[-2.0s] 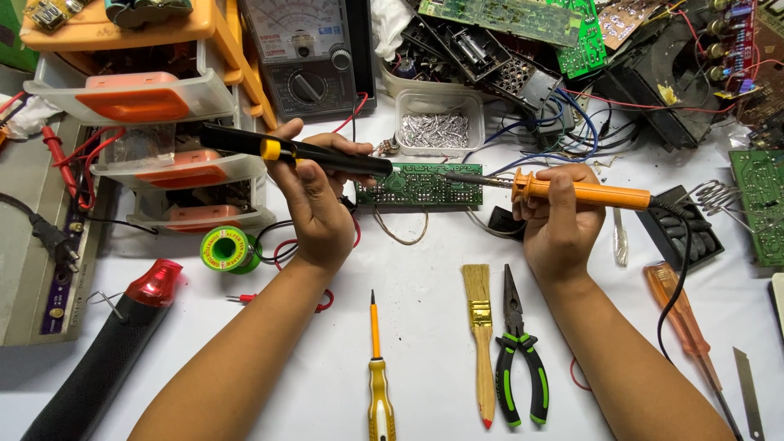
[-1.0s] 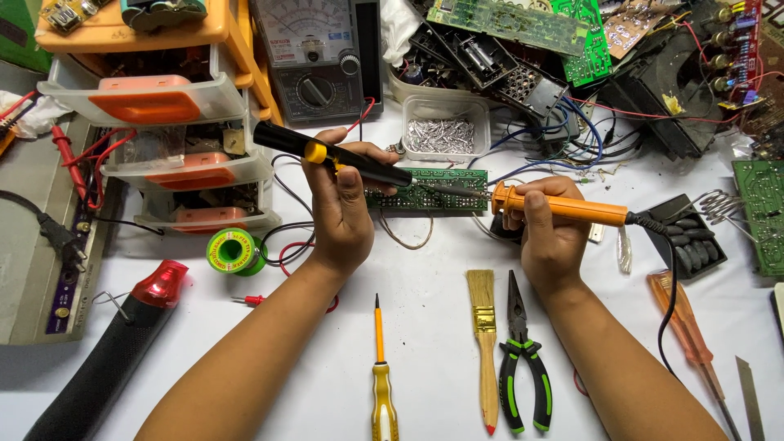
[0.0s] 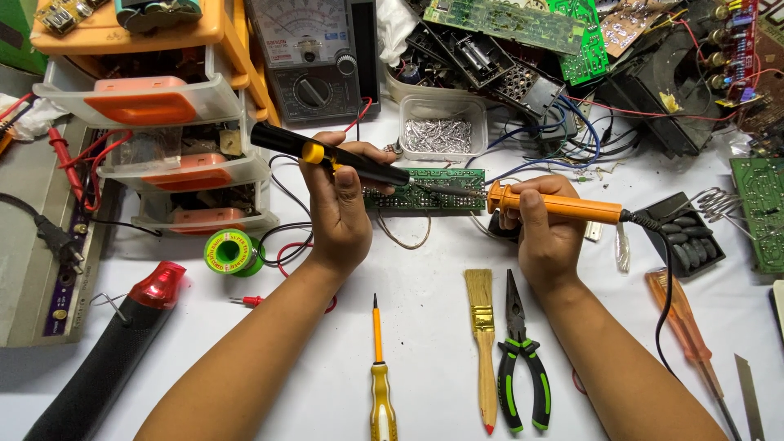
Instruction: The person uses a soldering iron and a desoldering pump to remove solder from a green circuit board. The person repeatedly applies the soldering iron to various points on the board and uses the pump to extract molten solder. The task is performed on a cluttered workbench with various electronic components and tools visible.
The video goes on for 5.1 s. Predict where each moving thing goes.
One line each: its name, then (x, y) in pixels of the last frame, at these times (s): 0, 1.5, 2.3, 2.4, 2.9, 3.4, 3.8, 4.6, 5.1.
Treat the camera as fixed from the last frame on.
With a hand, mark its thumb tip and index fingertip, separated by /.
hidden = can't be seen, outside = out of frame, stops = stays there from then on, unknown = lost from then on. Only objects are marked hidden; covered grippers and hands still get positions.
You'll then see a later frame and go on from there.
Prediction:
black and yellow desoldering pump: (331, 156) (355, 157) (328, 93) (350, 68) (363, 59) (342, 52) (326, 114) (331, 150) (332, 150)
left hand: (340, 171)/(345, 138) (370, 178)/(375, 147) (324, 88)/(340, 83) (268, 46)/(363, 66) (343, 40)/(376, 64) (354, 42)/(350, 31) (325, 122)/(329, 87) (333, 163)/(346, 136) (337, 162)/(347, 138)

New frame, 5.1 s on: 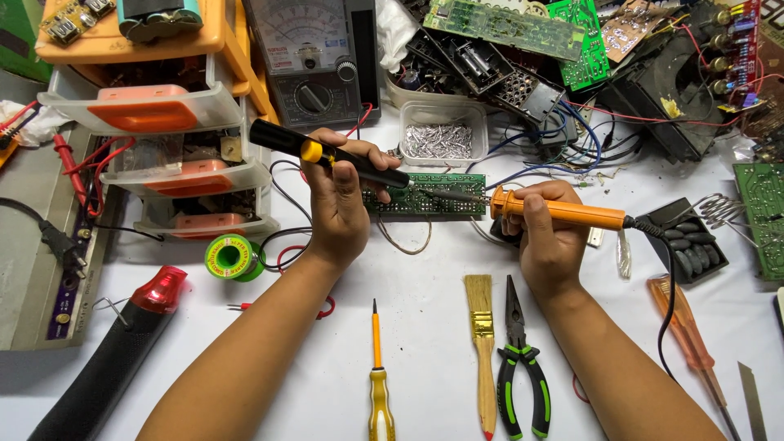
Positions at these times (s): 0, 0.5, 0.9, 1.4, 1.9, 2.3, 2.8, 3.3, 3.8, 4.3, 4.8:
black and yellow desoldering pump: (331, 156) (333, 155) (336, 156) (339, 157) (347, 157) (337, 153) (344, 77) (397, 57) (385, 47) (315, 110) (313, 162)
left hand: (335, 168)/(346, 144) (336, 168)/(349, 144) (341, 169)/(354, 144) (347, 169)/(357, 145) (353, 171)/(365, 149) (344, 164)/(357, 143) (337, 69)/(367, 80) (342, 15)/(406, 78) (375, 32)/(401, 57) (322, 122)/(330, 87) (318, 171)/(327, 146)

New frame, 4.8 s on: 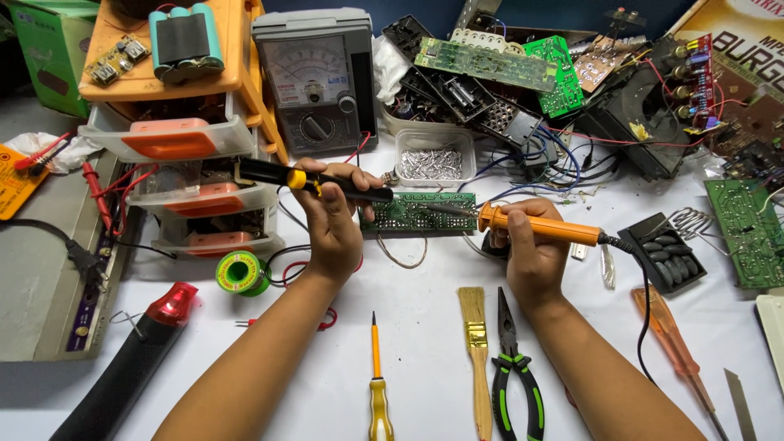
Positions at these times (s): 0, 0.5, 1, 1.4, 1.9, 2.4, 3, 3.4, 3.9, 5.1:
orange soldering iron: (513, 222) (543, 219) (550, 220) (564, 221) (549, 223) (543, 221) stops
black and yellow desoldering pump: (316, 183) (320, 182) (366, 196) (355, 189) (370, 193) (373, 192) stops
left hand: (320, 190)/(328, 168) (326, 189)/(335, 163) (382, 209)/(385, 179) (366, 199)/(374, 177) (383, 202)/(390, 186) (387, 201)/(391, 185) stops
right hand: (518, 212)/(503, 212) (550, 207)/(531, 208) (557, 206)/(538, 211) (570, 206)/(554, 210) (554, 209)/(536, 214) (548, 209)/(532, 213) stops

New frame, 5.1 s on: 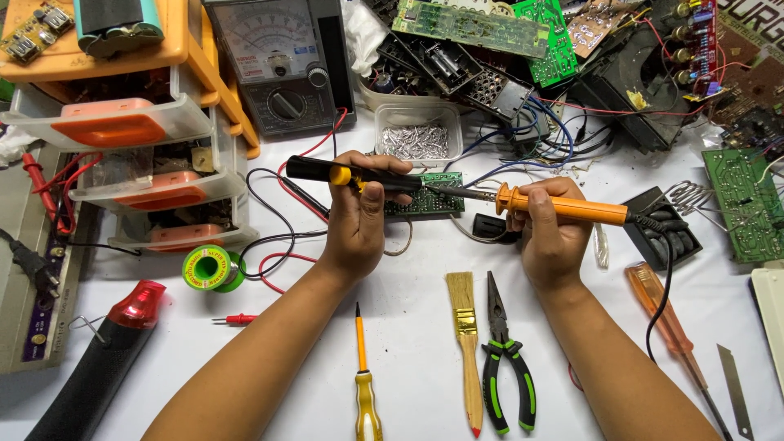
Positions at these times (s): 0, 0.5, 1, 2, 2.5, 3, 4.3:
orange soldering iron: (534, 203) (540, 203) (548, 204) (553, 201) (580, 182) (603, 138) (471, 187)
black and yellow desoldering pump: (354, 175) (333, 166) (310, 73) (317, 77) (315, 136) (267, 139) (238, 181)
left hand: (371, 185)/(375, 169) (345, 176)/(354, 155) (229, 53)/(319, 72) (338, 80)/(338, 65) (319, 141)/(328, 115) (261, 149)/(268, 106) (250, 183)/(252, 154)
right hand: (539, 189)/(522, 194) (547, 189)/(529, 194) (555, 191)/(543, 196) (560, 188)/(548, 192) (590, 165)/(566, 169) (625, 119)/(594, 121) (471, 178)/(458, 175)

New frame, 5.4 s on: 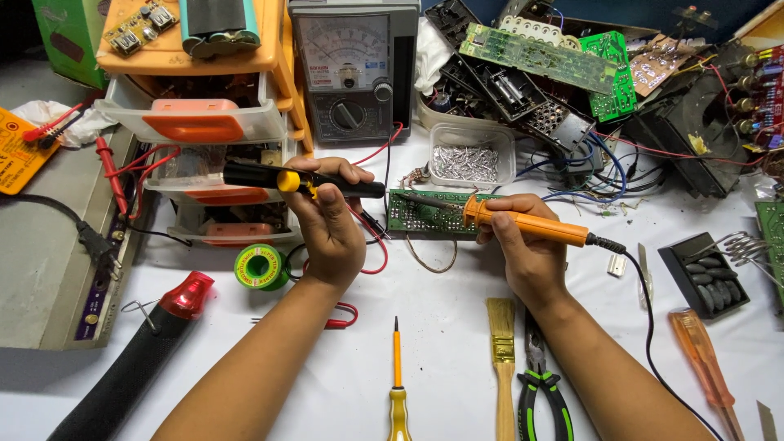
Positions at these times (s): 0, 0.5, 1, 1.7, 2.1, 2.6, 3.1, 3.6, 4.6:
orange soldering iron: (500, 218) (498, 218) (499, 219) (498, 219) (499, 220) (532, 221) (582, 214) (584, 211) (562, 183)
black and yellow desoldering pump: (305, 183) (304, 181) (309, 179) (319, 179) (320, 179) (307, 150) (432, 72) (433, 73) (320, 165)
left hand: (319, 188)/(323, 164) (318, 187)/(323, 166) (327, 191)/(330, 161) (331, 194)/(335, 155) (331, 192)/(338, 164) (317, 156)/(303, 117) (364, 16)/(435, 82) (423, 55)/(445, 76) (322, 174)/(334, 141)
right hand: (498, 214)/(487, 205) (498, 215)/(487, 206) (498, 215)/(487, 206) (497, 216)/(486, 207) (495, 215)/(486, 206) (538, 210)/(524, 204) (589, 206)/(577, 202) (590, 203)/(576, 201) (569, 167)/(548, 170)

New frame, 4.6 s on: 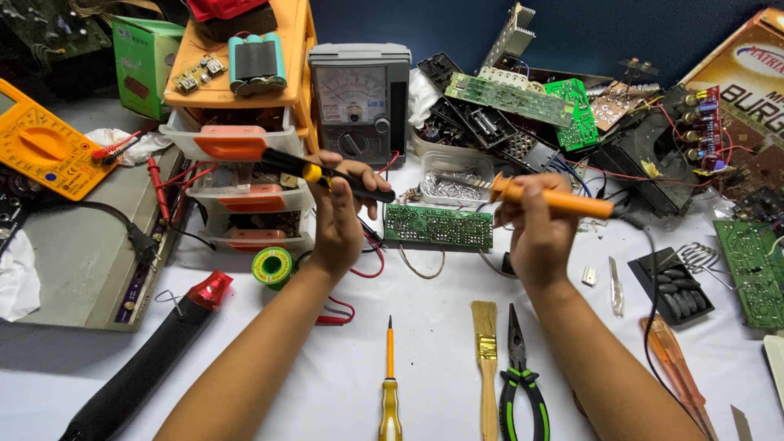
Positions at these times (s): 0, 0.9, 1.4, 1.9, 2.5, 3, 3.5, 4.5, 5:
orange soldering iron: (527, 195) (488, 223) (486, 225) (485, 224) (484, 225) (484, 225) (483, 225) (495, 225) (501, 228)
black and yellow desoldering pump: (328, 176) (322, 190) (326, 190) (327, 190) (328, 190) (327, 190) (332, 189) (326, 131) (434, 84)
left hand: (329, 183)/(340, 159) (329, 200)/(340, 183) (334, 199)/(346, 182) (337, 198)/(347, 182) (338, 196)/(347, 183) (335, 195)/(346, 182) (340, 196)/(351, 184) (333, 129)/(344, 127) (398, 51)/(445, 100)
right hand: (531, 180)/(516, 185) (492, 217)/(481, 213) (489, 219)/(479, 214) (487, 219)/(477, 214) (483, 219)/(475, 215) (483, 220)/(475, 215) (485, 220)/(475, 216) (499, 215)/(487, 216) (504, 218)/(498, 223)

